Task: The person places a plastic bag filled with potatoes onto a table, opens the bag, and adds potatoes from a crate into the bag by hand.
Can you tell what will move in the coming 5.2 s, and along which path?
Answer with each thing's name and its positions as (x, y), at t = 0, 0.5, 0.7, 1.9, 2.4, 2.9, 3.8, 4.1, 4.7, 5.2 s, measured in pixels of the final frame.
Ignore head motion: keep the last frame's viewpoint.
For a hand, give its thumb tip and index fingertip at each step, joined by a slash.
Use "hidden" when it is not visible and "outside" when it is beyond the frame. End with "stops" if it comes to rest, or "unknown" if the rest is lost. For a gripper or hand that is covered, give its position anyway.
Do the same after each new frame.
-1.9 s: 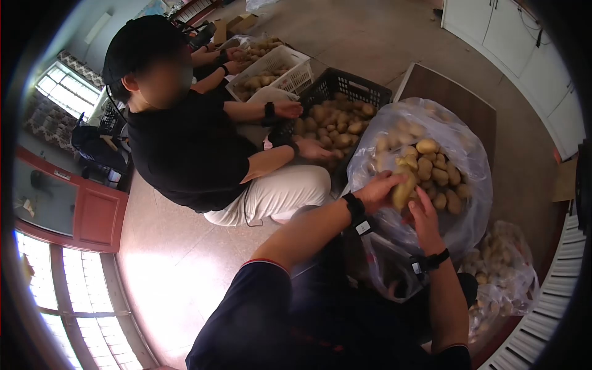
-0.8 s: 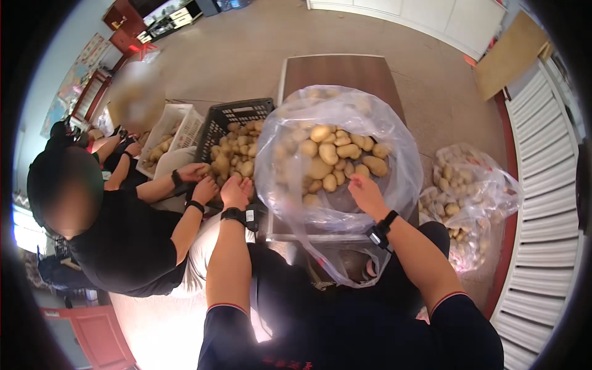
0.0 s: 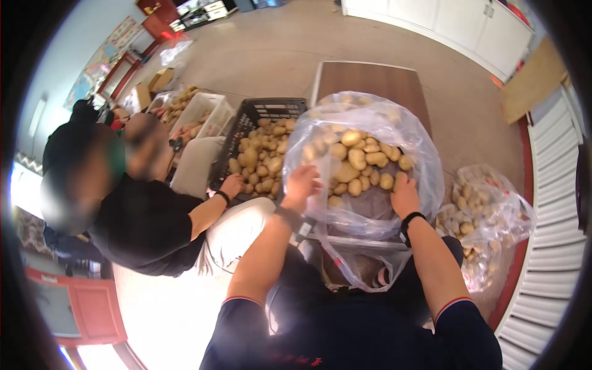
oblong tan potato: (401, 180) (398, 176) (355, 185) (267, 175) (260, 175) hidden hidden hidden hidden hidden
small round potato: (387, 181) (387, 181) (387, 181) (388, 190) (383, 196) (380, 193) (349, 195) (340, 194) (290, 169) (263, 174)
left hand: (314, 171)/(314, 167) (329, 176)/(331, 177) (343, 180)/(345, 184) (267, 169)/(265, 169) (268, 175)/(258, 172) (267, 170)/(270, 170) (342, 185)/(344, 190) (340, 184)/(341, 187) (280, 160)/(289, 162) (256, 167)/(263, 170)
right hand: (394, 194)/(402, 178) (398, 178)/(399, 175) (365, 186)/(359, 185) (386, 197)/(391, 185) (381, 205)/(385, 189) (376, 198)/(376, 187) (349, 200)/(345, 199) (349, 203)/(344, 195) (367, 199)/(366, 196) (372, 216)/(371, 212)

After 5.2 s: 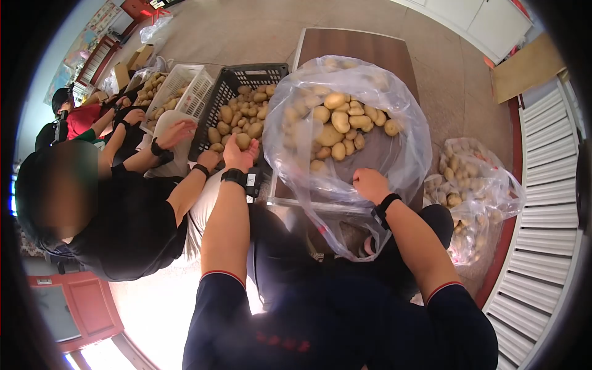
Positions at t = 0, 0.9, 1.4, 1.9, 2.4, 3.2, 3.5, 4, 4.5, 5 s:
oval yellow potato: hidden (356, 181) (350, 160) (331, 170) (306, 147) (244, 143) (237, 144) hidden hidden hidden
round tan potato: (318, 167) (318, 167) (318, 167) (318, 167) (318, 167) (318, 167) (318, 167) (318, 167) (318, 171) (330, 173)
left hand: (234, 132)/(242, 135) (239, 135)/(243, 138) (310, 139)/(311, 139) (336, 157)/(336, 163) (303, 133)/(308, 139) (241, 136)/(242, 137) (249, 144)/(247, 140) (253, 132)/(257, 132) (257, 130)/(259, 128) (263, 132)/(266, 130)
right hand: (357, 182)/(356, 178) (353, 191)/(359, 177) (347, 166)/(348, 156) (350, 164)/(349, 170) (390, 169)/(391, 165) (353, 177)/(354, 168) (339, 176)/(337, 169) (325, 175)/(316, 168) (323, 176)/(318, 166) (336, 180)/(331, 168)

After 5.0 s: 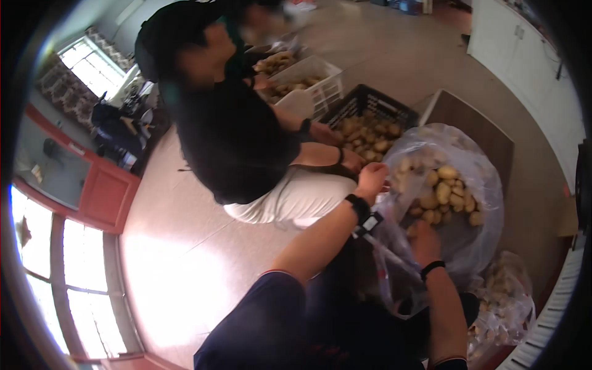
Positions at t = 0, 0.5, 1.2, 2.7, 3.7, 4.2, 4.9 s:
round tan potato: (413, 231) (410, 231) (432, 224) (370, 164) (356, 159) hidden hidden
left hand: (387, 168)/(388, 167) (394, 171)/(395, 170) (398, 175)/(399, 176) (370, 155)/(372, 155) (363, 165)/(358, 162) (375, 158)/(374, 157) (417, 191)/(414, 194)
right hand: (416, 240)/(418, 228) (410, 240)/(415, 226) (427, 227)/(435, 216) (400, 238)/(404, 228) (400, 252)/(404, 239) (405, 248)/(410, 241) (427, 216)/(422, 221)

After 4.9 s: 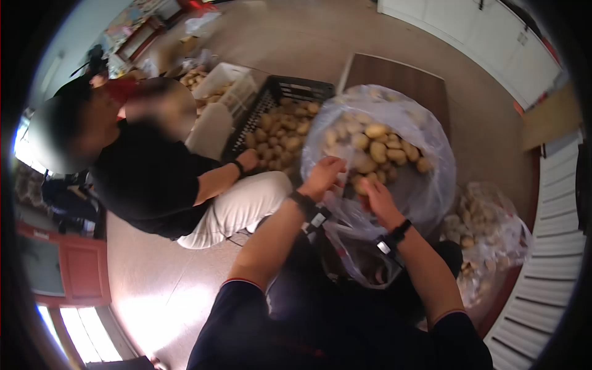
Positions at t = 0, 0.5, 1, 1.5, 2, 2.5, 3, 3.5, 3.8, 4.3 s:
medium yellow potato: (361, 185) (341, 168) (294, 148) (280, 153) hidden hidden hidden hidden hidden hidden
small oval potato: hidden hidden hidden (372, 194) (382, 194) (358, 182) (345, 176) (302, 148) (292, 149) (287, 150)
round yellow potato: hidden hidden hidden hidden hidden hidden hidden hidden (384, 177) (378, 150)
left hand: (343, 160)/(343, 164) (342, 157)/(346, 162) (290, 144)/(295, 146) (292, 154)/(285, 157) (293, 157)/(287, 156) (327, 154)/(330, 158) (349, 184)/(347, 165) (299, 142)/(302, 141) (292, 148)/(291, 144) (284, 149)/(285, 147)
right hand: (365, 181)/(362, 188) (361, 176)/(360, 174) (366, 187)/(367, 175) (370, 202)/(373, 190) (381, 190)/(378, 184) (362, 173)/(360, 178) (347, 173)/(347, 172) (373, 184)/(377, 174) (382, 185)/(387, 171) (379, 167)/(380, 147)

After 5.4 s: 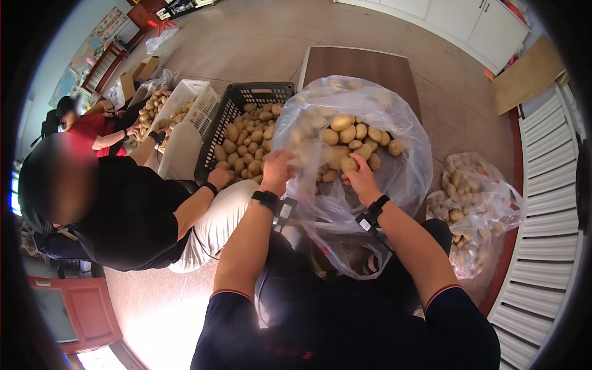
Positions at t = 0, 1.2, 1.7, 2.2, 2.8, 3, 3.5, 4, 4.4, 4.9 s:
round yellow potato: (349, 165) (269, 151) (257, 158) (253, 160) hidden hidden hidden hidden hidden hidden
oval yellow potato: hidden hidden hidden (371, 173) (374, 175) (373, 172) (322, 172) (298, 158) (259, 155) (249, 157)
left hand: (287, 151)/(288, 151) (264, 147)/(269, 149) (258, 159)/(252, 156) (251, 157)/(253, 157) (256, 155)/(259, 154) (266, 153)/(268, 153) (307, 162)/(309, 162) (292, 154)/(298, 157) (261, 154)/(259, 151) (259, 160)/(251, 158)
right hand: (347, 171)/(349, 156) (356, 163)/(364, 145) (364, 171)/(368, 158) (367, 185)/(368, 171) (369, 181)/(373, 168) (371, 177)/(373, 164) (329, 159)/(327, 167) (329, 164)/(334, 156) (340, 164)/(331, 148) (340, 183)/(341, 155)

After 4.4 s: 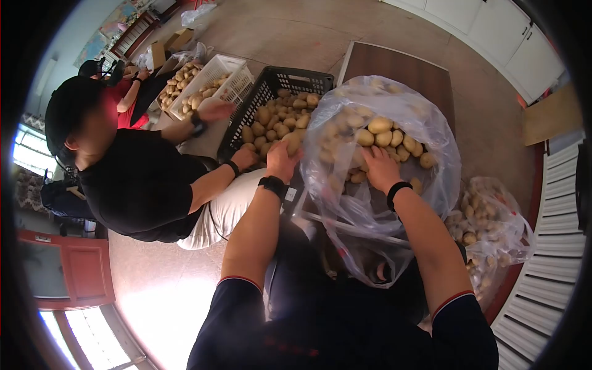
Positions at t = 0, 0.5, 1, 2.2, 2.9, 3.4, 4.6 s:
large tan potato: (364, 159) (366, 166) (379, 178) (318, 149) (278, 144) hidden hidden
small tan potato: hidden hidden hidden hidden (402, 192) (390, 183) (345, 160)
left hand: (293, 143)/(291, 139) (289, 149)/(281, 145) (288, 141)/(290, 141) (305, 137)/(314, 136) (275, 141)/(275, 139) (331, 149)/(335, 150) (341, 152)/(346, 155)
right hand: (372, 168)/(366, 149) (369, 187)/(374, 159) (380, 195)/(392, 173) (378, 186)/(381, 180) (393, 201)/(399, 192) (392, 176)/(388, 173) (407, 182)/(414, 171)

